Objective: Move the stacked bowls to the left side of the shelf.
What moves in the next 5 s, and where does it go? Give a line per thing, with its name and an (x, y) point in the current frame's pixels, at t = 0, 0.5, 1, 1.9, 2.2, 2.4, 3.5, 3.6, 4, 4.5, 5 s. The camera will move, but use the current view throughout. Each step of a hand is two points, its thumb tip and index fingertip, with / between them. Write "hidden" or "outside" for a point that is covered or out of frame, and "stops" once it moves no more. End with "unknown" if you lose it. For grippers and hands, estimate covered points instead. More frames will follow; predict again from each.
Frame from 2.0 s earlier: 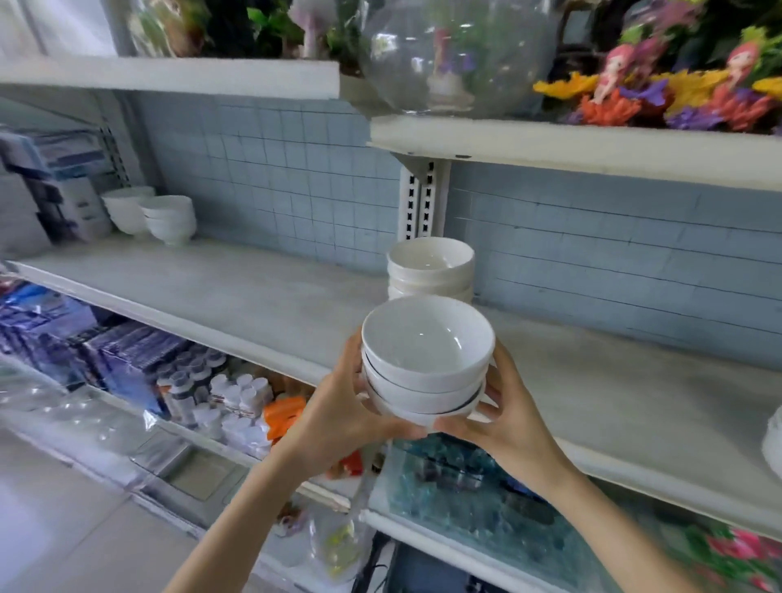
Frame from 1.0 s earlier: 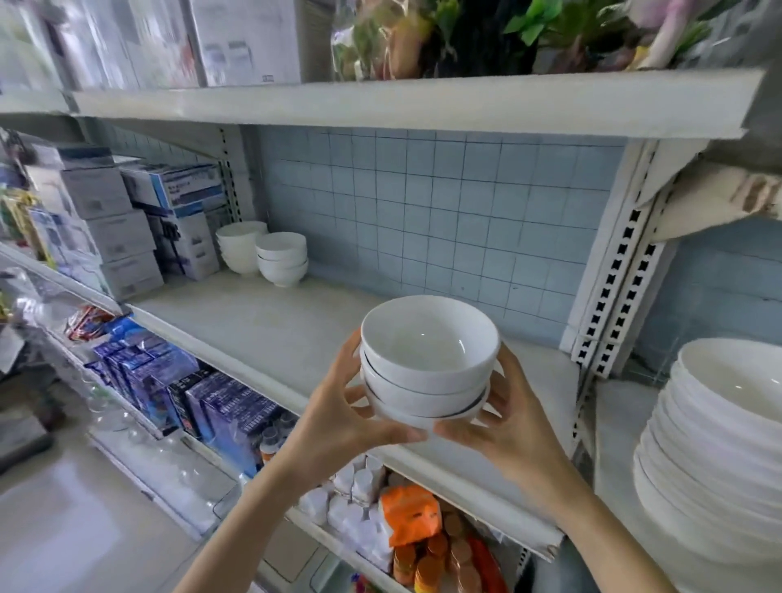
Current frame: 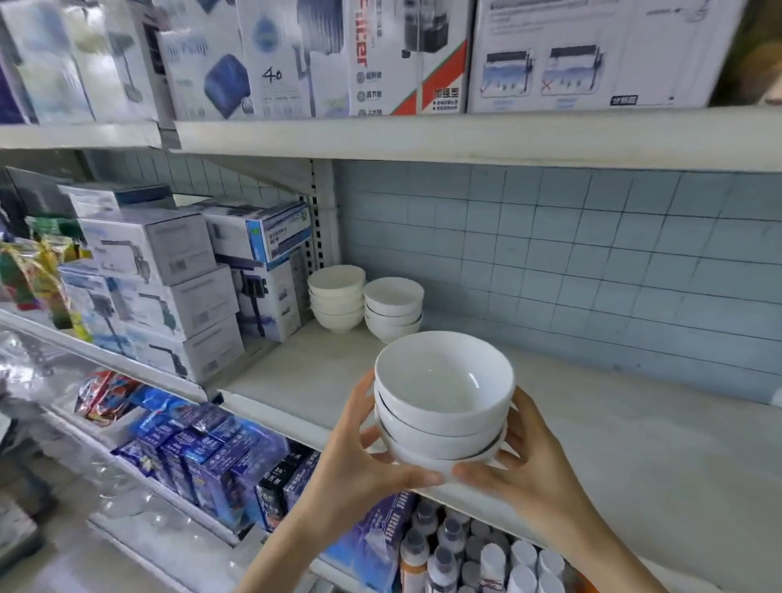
stack of three white bowls: (442, 401) (403, 325) (394, 256) (400, 278) stops
left hand: (443, 491)/(398, 363) (391, 373)/(373, 292) (372, 286)/(370, 232) (379, 299)/(384, 256) (380, 292)/(380, 255) (369, 285)/(365, 261) (357, 360)/(359, 339) (376, 370)/(374, 347) (490, 418)/(478, 381) (721, 428)/(680, 390) outside
right hand: (460, 490)/(483, 373) (390, 373)/(426, 311) (374, 286)/(412, 250) (378, 299)/(423, 271) (382, 294)/(419, 272) (388, 293)/(422, 283) (618, 537)/(699, 548) outside outside outside outside

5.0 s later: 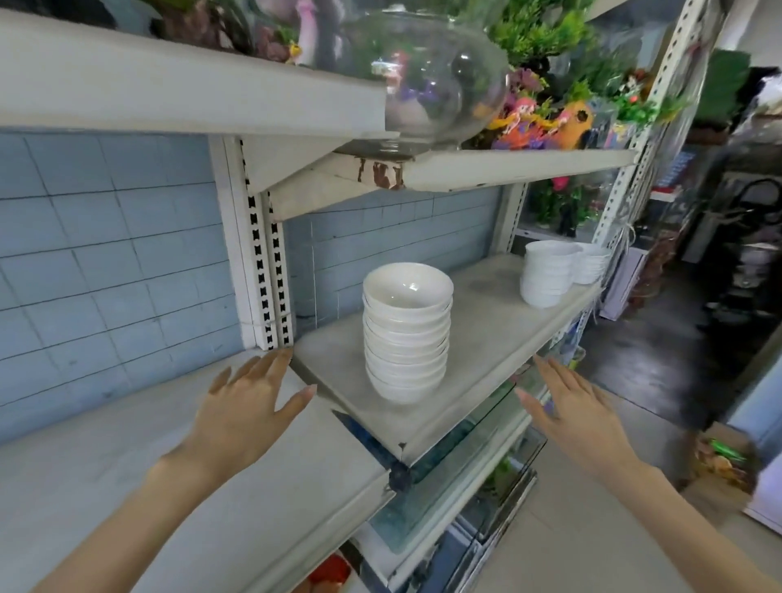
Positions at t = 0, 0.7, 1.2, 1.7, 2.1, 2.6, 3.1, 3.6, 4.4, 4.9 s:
stack of four cream bowls: (407, 306) (407, 306) (412, 306) (402, 310) (405, 281) (414, 273) (468, 292) (549, 317) (319, 517) hidden
left hand: (313, 380)/(292, 333) (433, 383)/(359, 340) (442, 343)/(373, 291) (422, 358)/(363, 298) (418, 334)/(364, 267) (450, 324)/(359, 261) (519, 335)/(398, 284) (612, 366)/(484, 316) outside unknown
right hand: (519, 390)/(536, 351) (513, 337)/(504, 303) (454, 329)/(423, 272) (441, 335)/(404, 277) (453, 304)/(407, 251) (470, 300)/(415, 240) (536, 326)/(461, 253) (638, 343)/(532, 276) outside/(295, 398) unknown

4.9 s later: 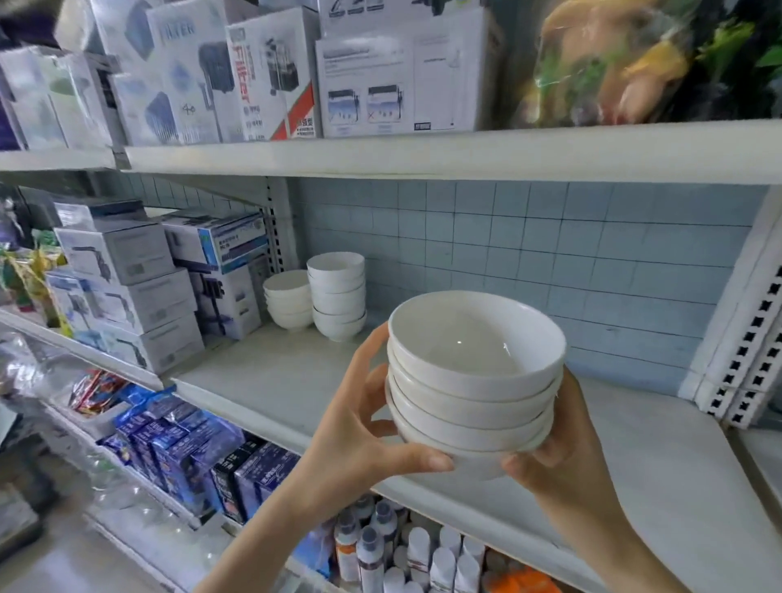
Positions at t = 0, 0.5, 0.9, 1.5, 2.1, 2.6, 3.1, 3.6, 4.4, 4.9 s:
stack of four cream bowls: (474, 380) (411, 350) (368, 364) (358, 367) (393, 323) (397, 323) (403, 322) (399, 318) stops
left hand: (458, 463)/(402, 321) (375, 397)/(370, 308) (323, 394)/(339, 320) (303, 383)/(333, 326) (366, 328)/(365, 298) (365, 314)/(363, 298) (372, 320)/(365, 302) (360, 329)/(372, 304) (297, 325)/(312, 317) (318, 354)/(328, 345)
right hand: (500, 458)/(513, 342) (387, 391)/(426, 322) (322, 392)/(377, 333) (314, 396)/(355, 344) (350, 340)/(402, 311) (375, 337)/(407, 308) (391, 331)/(417, 306) (368, 324)/(404, 307) (394, 356)/(451, 356) (497, 508)/(582, 551)

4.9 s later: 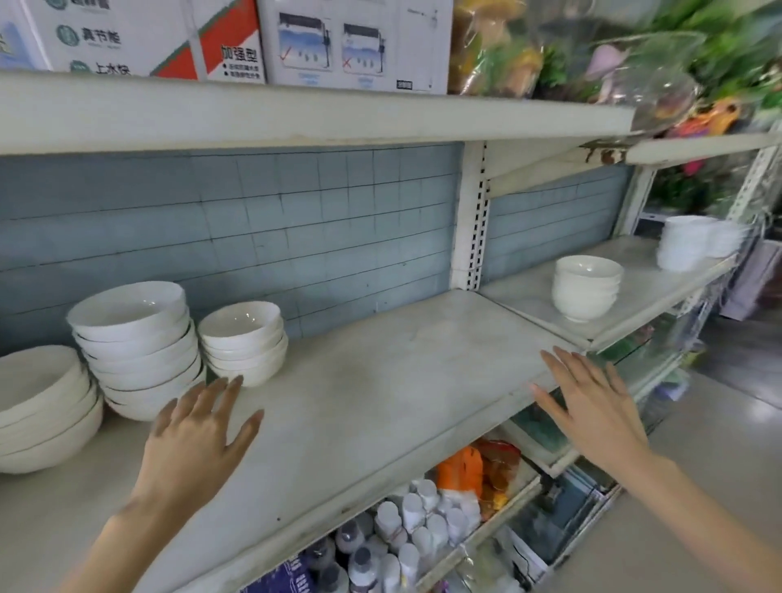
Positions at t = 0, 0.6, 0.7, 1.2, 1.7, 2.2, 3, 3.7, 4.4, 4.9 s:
stack of four cream bowls: (585, 287) (585, 287) (585, 287) (585, 287) (585, 287) (581, 285) (564, 282) (595, 260) (688, 265) (688, 271)
left hand: (264, 414)/(228, 409) (469, 392)/(419, 379) (485, 380)/(436, 369) (543, 305)/(503, 294) (608, 286)/(545, 268) (615, 306)/(554, 274) (594, 306)/(543, 270) (629, 289)/(579, 256) (757, 290)/(677, 258) (776, 300)/(670, 266)
right hand: (530, 380)/(549, 371) (731, 378)/(729, 343) (750, 380)/(743, 342) (694, 314)/(697, 286) (637, 287)/(631, 262) (625, 295)/(590, 252) (604, 298)/(566, 255) (644, 274)/(597, 235) (735, 290)/(684, 236) (750, 296)/(683, 234)

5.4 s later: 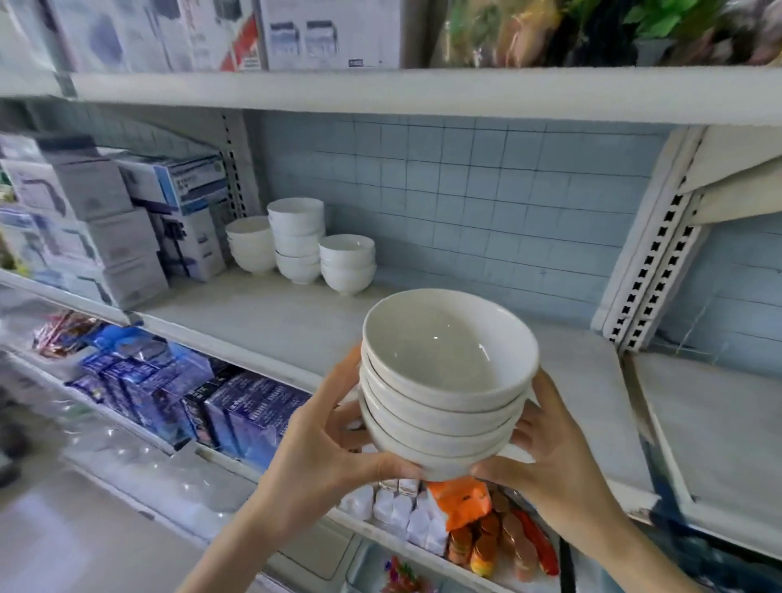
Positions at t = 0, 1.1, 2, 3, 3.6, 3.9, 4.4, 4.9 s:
stack of four cream bowls: (446, 381) (330, 254) (346, 213) (350, 225) stops
left hand: (422, 484)/(388, 342) (305, 290)/(299, 229) (326, 241)/(319, 206) (337, 260)/(322, 231) (352, 260)/(327, 232) (351, 255)/(328, 232) (341, 255)/(325, 231) (279, 248)/(292, 249)

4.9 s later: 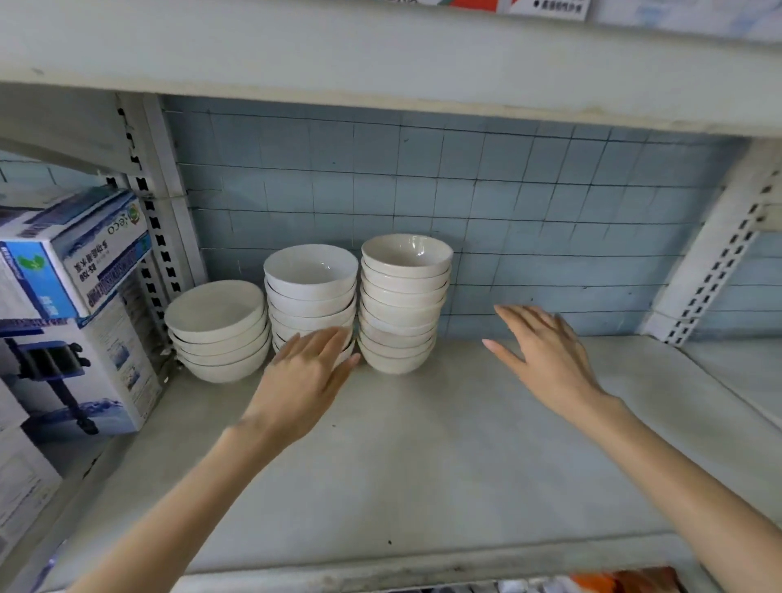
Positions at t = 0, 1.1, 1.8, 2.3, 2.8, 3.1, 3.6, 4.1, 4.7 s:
left hand: (359, 354)/(344, 340) (690, 485)/(602, 427) outside outside outside outside outside outside outside
right hand: (488, 339)/(500, 315) outside outside outside outside outside outside outside outside

